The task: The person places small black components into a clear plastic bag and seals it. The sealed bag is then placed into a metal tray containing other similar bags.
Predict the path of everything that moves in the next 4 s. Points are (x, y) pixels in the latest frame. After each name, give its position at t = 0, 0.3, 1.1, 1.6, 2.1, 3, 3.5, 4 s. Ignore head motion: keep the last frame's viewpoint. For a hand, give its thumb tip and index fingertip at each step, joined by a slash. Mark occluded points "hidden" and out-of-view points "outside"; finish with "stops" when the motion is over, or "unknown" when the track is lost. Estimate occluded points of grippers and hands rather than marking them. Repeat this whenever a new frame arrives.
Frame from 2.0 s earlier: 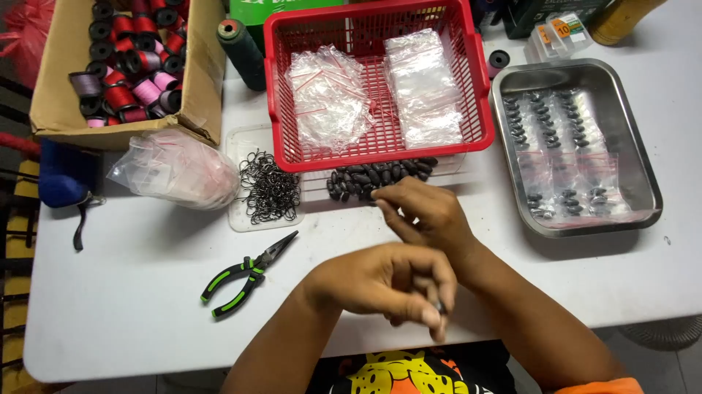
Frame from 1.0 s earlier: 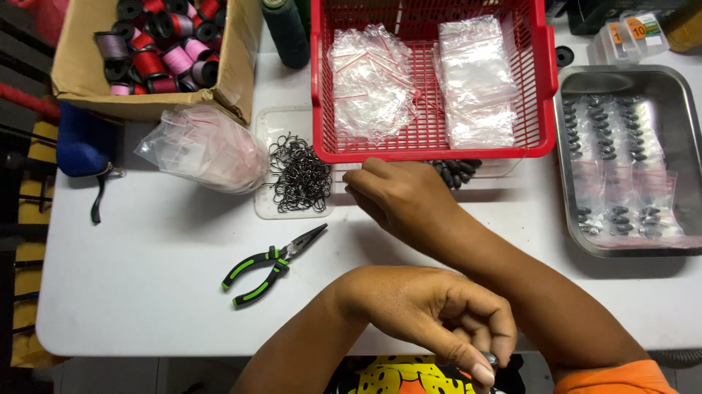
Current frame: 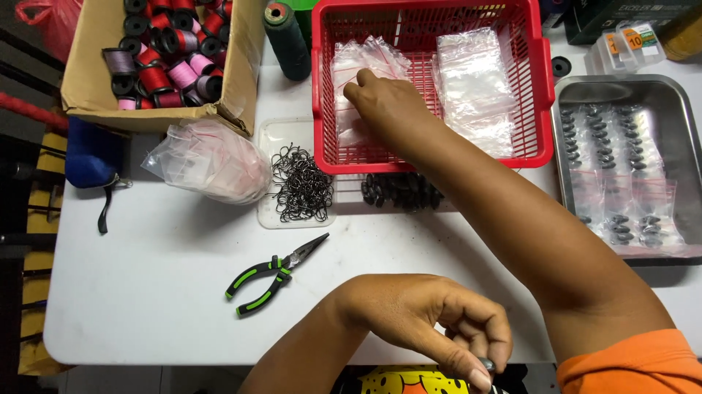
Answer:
small clear zip bag: hidden hidden (478, 118) (465, 158) (470, 165) (478, 169) (470, 183) (476, 180)
small black oval sinkers: (486, 364) (487, 364) (445, 220) hidden hidden hidden hidden hidden
left hand: (480, 384)/(498, 368) (480, 385)/(499, 370) (444, 223)/(451, 216) (418, 179)/(416, 173) (412, 175)/(408, 170) (414, 179)/(410, 172) (418, 181)/(414, 173) (434, 192)/(433, 176)
right hand: (373, 110)/(362, 103) (356, 101)/(362, 104) (492, 131)/(480, 116) (496, 158)/(494, 157) (506, 156)/(497, 164) (503, 154)/(500, 151) (511, 152)/(498, 175) (516, 152)/(501, 182)

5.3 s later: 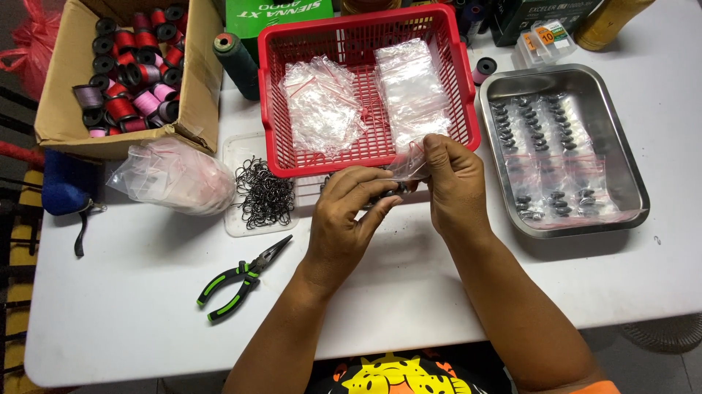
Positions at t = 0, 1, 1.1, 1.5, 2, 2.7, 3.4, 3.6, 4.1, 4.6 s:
small clear zip bag: (406, 163) (398, 165) (399, 164) (400, 162) (399, 171) (389, 160) (395, 136) (400, 138) (413, 136) (411, 130)
left hand: (401, 197)/(399, 184) (397, 194)/(392, 183) (398, 195)/(393, 184) (395, 193)/(392, 182) (390, 193)/(388, 181) (377, 184)/(375, 172) stops
right hand: (425, 136)/(413, 161) (420, 145)/(412, 146) (422, 143)/(412, 154) (422, 145)/(418, 141) (408, 151)/(411, 169) (386, 172)/(377, 169) (417, 144)/(391, 149) (439, 134)/(401, 127) (456, 139)/(419, 112) (416, 149)/(402, 129)

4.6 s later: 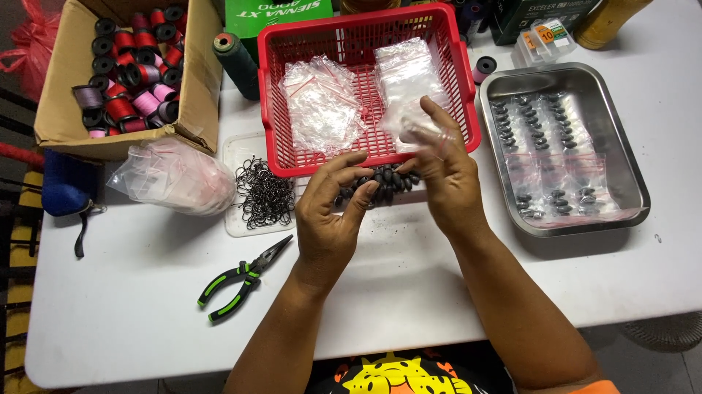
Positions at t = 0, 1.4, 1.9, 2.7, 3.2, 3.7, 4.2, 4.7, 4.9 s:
small clear zip bag: (412, 129) (427, 138) (417, 130) (414, 132) (409, 142) (413, 145) (404, 143) (402, 137) (403, 151)
right hand: (418, 148)/(403, 128) (404, 154)/(405, 118) (401, 156)/(404, 118) (394, 160)/(399, 122) (402, 155)/(390, 128) (400, 167)/(398, 120) (394, 162)/(384, 135) (399, 165)/(383, 139) (427, 164)/(386, 140)

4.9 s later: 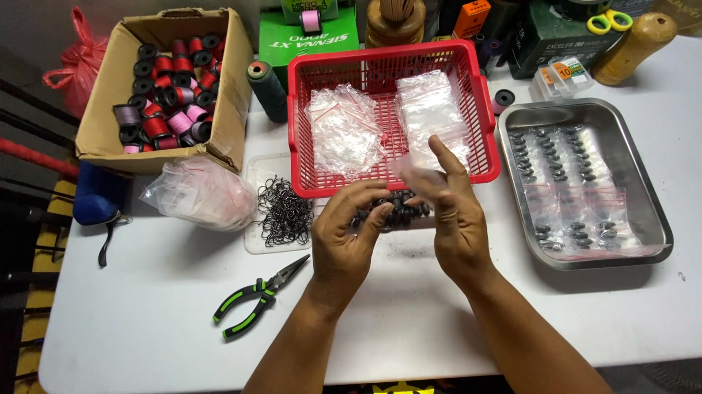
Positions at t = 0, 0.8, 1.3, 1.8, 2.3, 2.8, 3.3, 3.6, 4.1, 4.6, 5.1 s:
small clear zip bag: (426, 180) (469, 173) (407, 219) (394, 224) (411, 195) (399, 214) (397, 214) (396, 215) (387, 209) (374, 210) (359, 214)
left hand: (387, 203)/(387, 189) (438, 299)/(433, 200) (363, 298)/(339, 186) (299, 266)/(262, 175) (363, 201)/(323, 160) (412, 227)/(416, 182) (407, 224)/(413, 184) (411, 225)/(416, 187) (401, 214)/(393, 192) (396, 209)/(380, 187) (324, 189)/(383, 181)
right hand: (451, 194)/(409, 168) (452, 220)/(477, 153) (374, 272)/(402, 194) (360, 264)/(384, 208) (408, 242)/(387, 188) (405, 252)/(395, 234) (407, 254)/(387, 228) (410, 259)/(382, 210) (413, 252)/(383, 203) (427, 219)/(410, 170) (448, 180)/(440, 155)

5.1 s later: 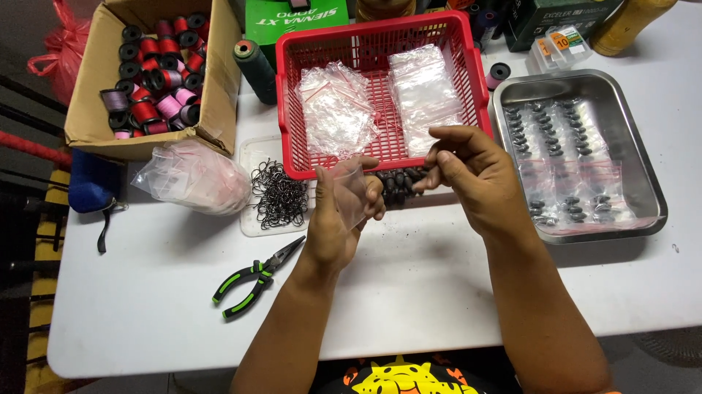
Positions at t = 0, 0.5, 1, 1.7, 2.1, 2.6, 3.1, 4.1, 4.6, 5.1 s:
small clear zip bag: (350, 193) (374, 204) (382, 206) (377, 203) (375, 202) (375, 203) (375, 202) (371, 203) stops
small black oval sinkers: hidden (445, 144) (445, 134) (446, 111) (428, 118) (393, 148) (380, 157) (372, 218) stops
left hand: (313, 169)/(374, 160) (344, 167)/(403, 173) (361, 171)/(408, 175) (355, 168)/(406, 177) (351, 170)/(404, 176) (351, 173)/(406, 179) (353, 178)/(398, 183) (346, 169)/(398, 184) (342, 166)/(396, 182) (342, 170)/(409, 171)
right hand: (438, 156)/(430, 131) (443, 149)/(443, 132) (445, 143)/(447, 128) (454, 135)/(450, 82) (432, 130)/(418, 104) (392, 158)/(384, 148) (383, 173)/(368, 139) (371, 179)/(362, 151) (369, 198)/(359, 170) (364, 208)/(355, 182)

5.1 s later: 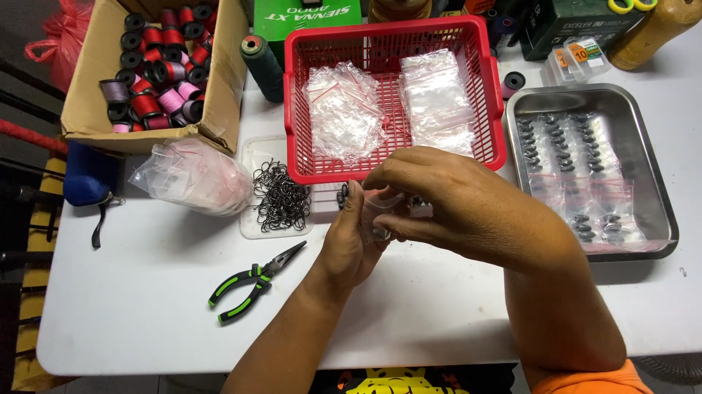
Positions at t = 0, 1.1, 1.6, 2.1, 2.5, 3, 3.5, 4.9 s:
small clear zip bag: (378, 216) (386, 241) (378, 235) (381, 223) (379, 222) (387, 208) (383, 202) (386, 196)
small black oval sinkers: (380, 232) hidden hidden (380, 238) (378, 238) (383, 226) (384, 218) (384, 206)
left hand: (351, 180)/(420, 184) (381, 202)/(406, 246) (367, 190)/(410, 220) (361, 191)/(408, 207) (350, 186)/(412, 207) (413, 216)/(414, 192) (416, 212)/(420, 218) (407, 203)/(410, 194)
right hand: (375, 225)/(367, 197) (372, 228)/(361, 202) (371, 232)/(359, 199) (386, 223)/(389, 209) (383, 220)/(396, 215) (397, 198)/(411, 198) (389, 211)/(390, 187) (406, 191)/(418, 188)

